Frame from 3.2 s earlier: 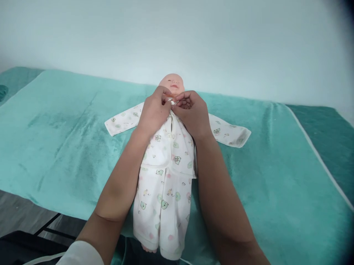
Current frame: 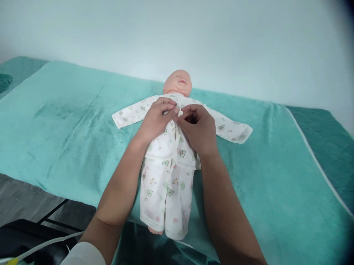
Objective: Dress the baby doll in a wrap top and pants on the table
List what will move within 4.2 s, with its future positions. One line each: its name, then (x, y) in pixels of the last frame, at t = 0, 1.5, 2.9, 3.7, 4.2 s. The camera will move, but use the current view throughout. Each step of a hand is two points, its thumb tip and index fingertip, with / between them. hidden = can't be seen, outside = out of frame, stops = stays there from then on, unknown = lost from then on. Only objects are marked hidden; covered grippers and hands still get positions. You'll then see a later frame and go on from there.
left hand: (178, 110)/(179, 117) (174, 117)/(175, 122) (175, 133)/(175, 133) (185, 132)/(178, 132) (181, 132)/(177, 132)
right hand: (176, 118)/(181, 112) (176, 140)/(185, 137) (181, 132)/(187, 137) (183, 127)/(187, 134) (179, 129)/(184, 137)

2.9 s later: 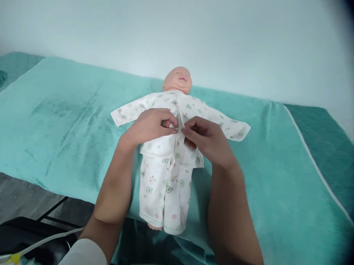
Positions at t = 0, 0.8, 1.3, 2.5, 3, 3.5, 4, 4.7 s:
left hand: (174, 130)/(174, 131) (185, 129)/(178, 129) (181, 130)/(176, 129) (179, 128)/(176, 127) (171, 126)/(179, 127) (176, 130)/(176, 131) (174, 133)/(172, 135) (180, 110)/(185, 108)
right hand: (180, 130)/(186, 135) (182, 125)/(186, 132) (179, 126)/(184, 135) (173, 135)/(179, 128) (177, 129)/(179, 127) (189, 162)/(184, 165) unknown

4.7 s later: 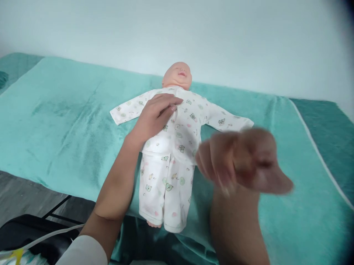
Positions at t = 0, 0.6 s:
left hand: (178, 107)/(184, 105) (177, 102)/(181, 90)
right hand: (230, 170)/(208, 164) (180, 105)/(176, 97)

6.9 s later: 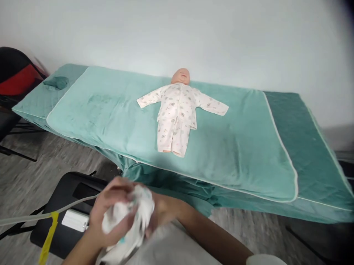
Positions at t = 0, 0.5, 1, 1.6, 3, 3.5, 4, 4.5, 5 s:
white garment with teal print: (128, 221) (167, 141) (209, 140) (249, 140) stops
left hand: (131, 209)/(126, 204) (164, 139)/(161, 129) (151, 161)/(155, 155) (160, 129)/(163, 124) (179, 87)/(184, 86) (177, 88)/(185, 86) (179, 88)/(183, 86) (183, 93)/(183, 93) (182, 93)/(181, 94)

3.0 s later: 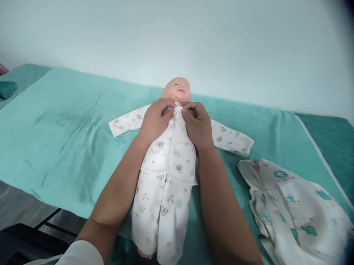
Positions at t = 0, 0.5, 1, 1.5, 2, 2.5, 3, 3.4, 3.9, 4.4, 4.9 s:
left hand: (170, 111)/(178, 109) (166, 113)/(180, 111) (170, 114)/(177, 111) (177, 125)/(176, 124) (174, 123)/(173, 125) (174, 124)/(173, 125) (178, 122)/(173, 124) (177, 121)/(173, 123) (176, 118)/(175, 120) (177, 118)/(174, 123) (178, 119)/(171, 125)
right hand: (183, 111)/(183, 110) (184, 109)/(184, 111) (188, 107)/(189, 109) (183, 109)/(184, 112) (179, 119)/(180, 119) (181, 115)/(182, 116) (174, 122)/(178, 119) (174, 120)/(180, 118) (173, 120)/(179, 117) (175, 119)/(181, 115) (177, 118)/(181, 115)

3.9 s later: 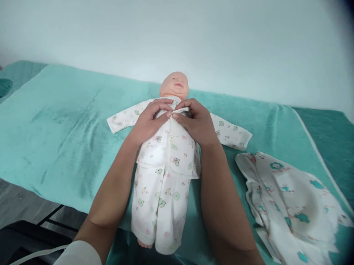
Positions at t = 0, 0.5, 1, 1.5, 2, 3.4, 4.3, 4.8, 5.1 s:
white baby top with small bear print: (170, 139) (170, 139) (170, 139) (171, 139) (173, 142) (207, 139) (226, 137) (231, 138) (227, 136)
left hand: (173, 112)/(172, 114) (175, 113)/(172, 118) (176, 114)/(169, 119) (177, 113)/(168, 119) (179, 136)/(173, 136) (123, 95)/(126, 102) (144, 109)/(153, 99) (138, 114)/(150, 103) (137, 120)/(143, 105)
right hand: (171, 114)/(177, 112) (173, 113)/(178, 110) (175, 112)/(178, 110) (176, 111)/(179, 109) (195, 101)/(193, 101) (235, 119)/(235, 119) (200, 123)/(194, 109) (207, 122)/(199, 107) (199, 122)/(193, 112)

